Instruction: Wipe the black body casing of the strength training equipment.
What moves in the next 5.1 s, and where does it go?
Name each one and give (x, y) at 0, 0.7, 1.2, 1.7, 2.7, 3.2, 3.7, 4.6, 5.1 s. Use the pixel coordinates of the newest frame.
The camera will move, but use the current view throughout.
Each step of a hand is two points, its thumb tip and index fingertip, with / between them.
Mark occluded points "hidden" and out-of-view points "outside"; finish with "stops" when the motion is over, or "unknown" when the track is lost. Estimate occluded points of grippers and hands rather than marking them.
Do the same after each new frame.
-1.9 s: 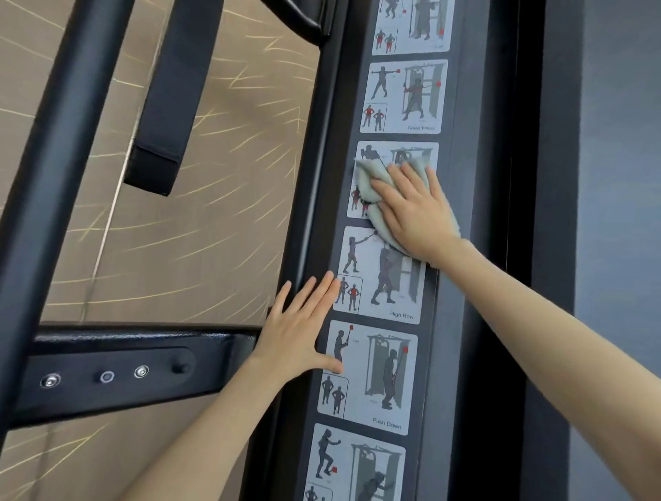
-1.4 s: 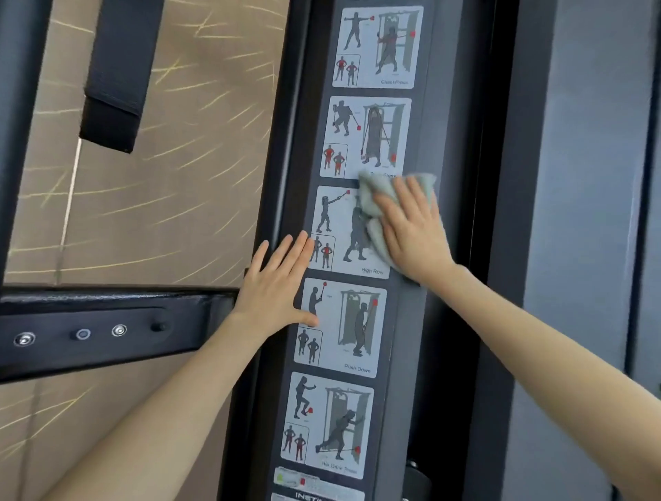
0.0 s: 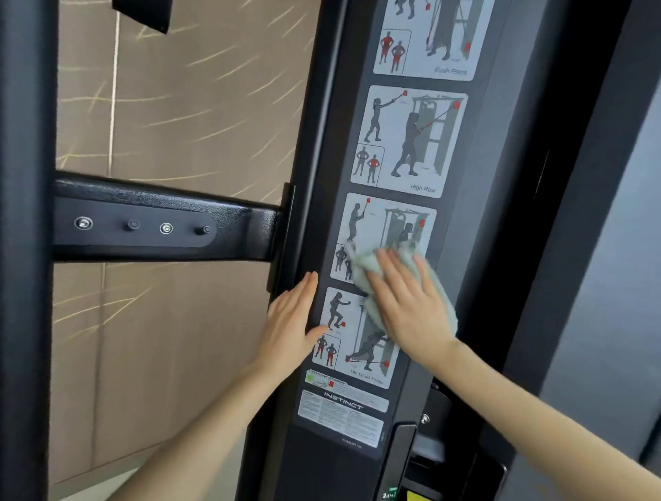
light gray-green rag: (398, 284) (339, 282) (359, 282) (339, 248) (379, 338) (385, 226) (394, 339) (351, 375) (332, 434)
left hand: (333, 325)/(314, 267) (314, 397)/(297, 332) (313, 390)/(298, 339) (310, 386)/(296, 339) (300, 390)/(303, 346) (326, 376)/(303, 334) (333, 401)/(297, 362) (270, 498)/(274, 456) outside/(271, 472)
right hand: (375, 292)/(376, 258) (317, 298)/(314, 265) (339, 291)/(337, 263) (320, 257)/(321, 240) (366, 353)/(360, 330) (384, 230)/(383, 207) (383, 353)/(374, 333) (335, 383)/(328, 356) (315, 447)/(312, 420)

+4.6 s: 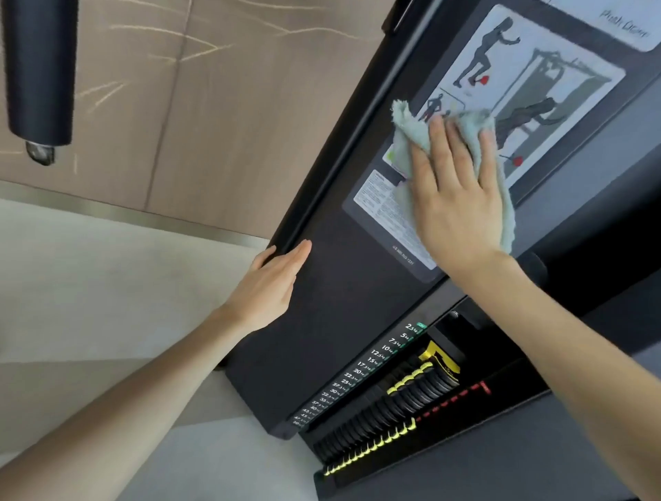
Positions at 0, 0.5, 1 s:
light gray-green rag: (449, 170) (383, 239) (326, 312)
left hand: (286, 276)/(305, 243) (279, 292)/(296, 258) (266, 319)/(278, 286)
right hand: (423, 172)/(431, 131) (357, 243)/(366, 216) (311, 317)/(304, 288)

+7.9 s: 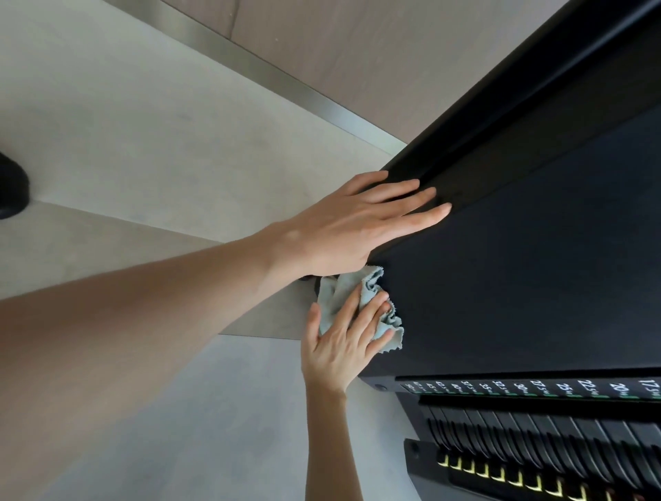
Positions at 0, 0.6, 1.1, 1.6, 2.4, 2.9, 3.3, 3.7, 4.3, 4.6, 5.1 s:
light gray-green rag: hidden hidden (358, 322) (638, 252) (435, 231) (362, 308) (425, 321) (652, 276) hidden hidden hidden
left hand: (356, 223)/(439, 198) (354, 219)/(438, 197) (360, 220)/(442, 196) (357, 226)/(434, 201) (323, 217)/(372, 181) (311, 237)/(364, 197) (376, 246)/(422, 204) (517, 229)/(571, 151) unknown

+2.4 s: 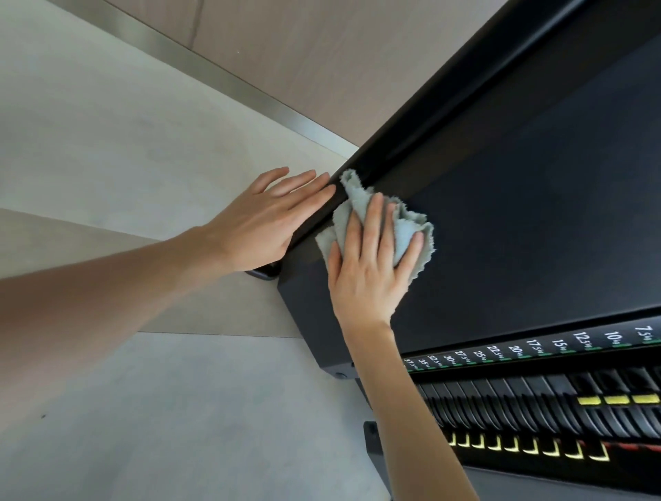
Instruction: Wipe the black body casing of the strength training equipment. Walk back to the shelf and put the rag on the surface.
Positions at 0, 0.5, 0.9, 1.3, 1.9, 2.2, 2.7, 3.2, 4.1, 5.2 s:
light gray-green rag: (377, 229) (321, 303) (375, 310) (528, 258) hidden hidden hidden hidden hidden hidden
left hand: (279, 218)/(323, 186) (269, 237)/(315, 200) (326, 243)/(364, 206) (430, 224)/(466, 162) outside unknown
right hand: (346, 236)/(366, 207) (307, 321)/(306, 284) (362, 324)/(359, 282) (482, 265)/(505, 204) unknown

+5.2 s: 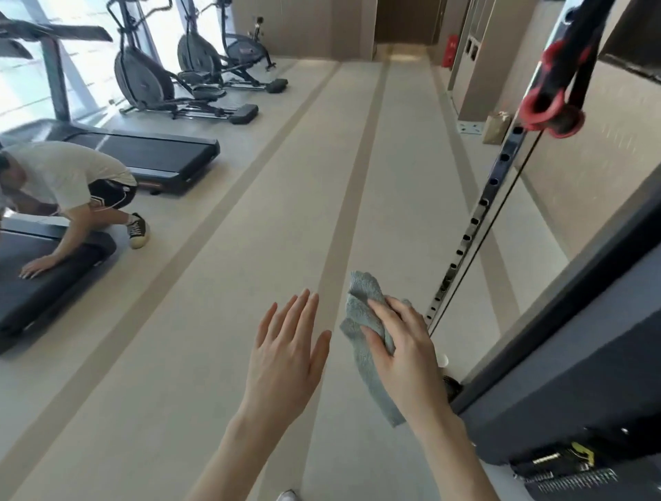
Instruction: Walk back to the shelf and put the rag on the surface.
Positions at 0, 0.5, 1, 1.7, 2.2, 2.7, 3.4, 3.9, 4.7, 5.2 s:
light gray-green rag: (370, 333) (300, 247) (315, 156) (348, 97) (364, 76) (377, 57) (381, 42) (391, 33) (399, 25) (410, 21)
left hand: (324, 329)/(310, 298) (266, 237)/(263, 222) (296, 146)/(294, 141) (330, 91)/(328, 87) (350, 71)/(348, 70) (366, 53)/(363, 53) (371, 39)/(369, 39) (381, 32)/(379, 33) (392, 22)/(390, 22) (404, 19)/(403, 20)
right hand: (369, 326)/(373, 300) (300, 244)/(305, 225) (315, 150)/(320, 142) (347, 93)/(351, 90) (364, 72)/(366, 71) (377, 55)/(379, 52) (381, 40)/(383, 39) (392, 31)/(393, 31) (399, 23)/(401, 23) (410, 19)/(412, 19)

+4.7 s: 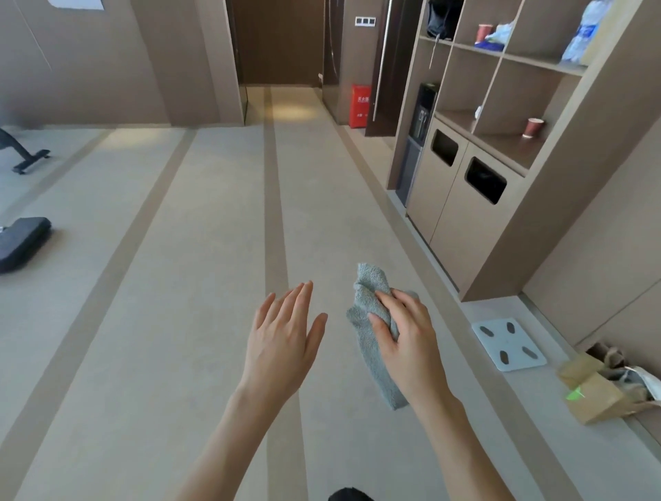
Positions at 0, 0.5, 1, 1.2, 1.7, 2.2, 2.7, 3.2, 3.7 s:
light gray-green rag: (374, 320) (371, 180) (371, 135) (375, 117) (398, 103) (428, 90) (450, 92) (462, 107) (463, 123)
left hand: (319, 308)/(303, 284) (342, 175)/(333, 169) (352, 127)/(346, 126) (358, 108)/(354, 106) (385, 95)/(382, 93) (418, 80)/(417, 84) (441, 83)/(442, 84) (454, 93)/(455, 96) (456, 96)/(455, 100)
right hand: (373, 310)/(376, 293) (370, 175)/(372, 168) (370, 132)/(373, 127) (375, 112)/(378, 110) (398, 99)/(401, 97) (429, 86)/(432, 87) (451, 89)/(453, 89) (464, 105)/(466, 105) (458, 120)/(462, 123)

